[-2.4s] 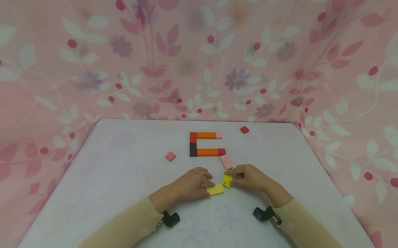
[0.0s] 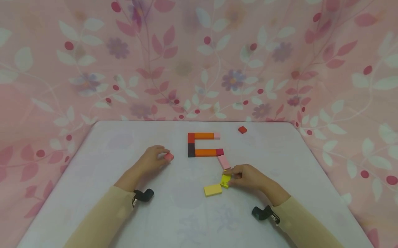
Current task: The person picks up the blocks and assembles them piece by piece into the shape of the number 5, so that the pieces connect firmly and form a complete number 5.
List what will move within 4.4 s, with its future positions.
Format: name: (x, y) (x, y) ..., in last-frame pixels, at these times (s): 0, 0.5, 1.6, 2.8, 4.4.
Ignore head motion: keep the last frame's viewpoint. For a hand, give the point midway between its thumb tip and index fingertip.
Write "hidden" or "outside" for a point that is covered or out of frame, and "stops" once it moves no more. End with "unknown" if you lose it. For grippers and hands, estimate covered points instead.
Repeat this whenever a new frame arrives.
pink square block: (169, 157) (169, 158) (185, 176) (198, 188) (199, 190)
left hand: (167, 156) (167, 158) (185, 178) (197, 190) (197, 192)

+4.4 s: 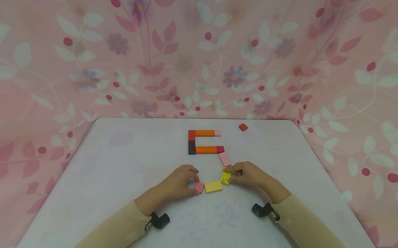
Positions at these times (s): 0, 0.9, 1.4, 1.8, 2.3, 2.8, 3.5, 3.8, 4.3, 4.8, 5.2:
right hand: (224, 178) (224, 178) (225, 178) (225, 179) (225, 178) (227, 171) (243, 133) (247, 127) (246, 126) (244, 128) (244, 129)

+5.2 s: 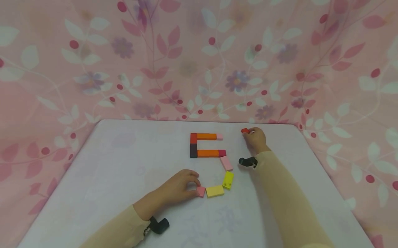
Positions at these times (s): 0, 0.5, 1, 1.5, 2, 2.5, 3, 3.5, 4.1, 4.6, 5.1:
red square block: (245, 130) (244, 133) (236, 136) (225, 152) (214, 164) (208, 172) (205, 174) stops
right hand: (246, 133) (246, 135) (237, 138) (224, 154) (214, 165) (207, 173) (204, 177) (204, 177) (205, 176) (211, 175) (222, 174)

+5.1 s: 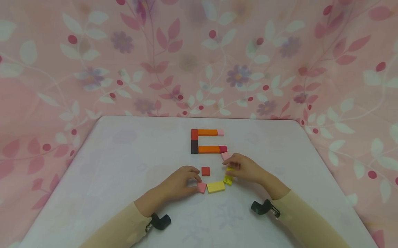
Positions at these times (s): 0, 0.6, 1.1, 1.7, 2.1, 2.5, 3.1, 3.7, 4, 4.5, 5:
red square block: (206, 171) (206, 171) (206, 171) (206, 171) (206, 172) (206, 172) (199, 172) (191, 177) (190, 178) (192, 179) (193, 180)
left hand: (199, 188) (199, 188) (199, 186) (202, 175) (205, 172) (205, 173) (198, 174) (190, 178) (190, 179) (191, 180) (193, 182)

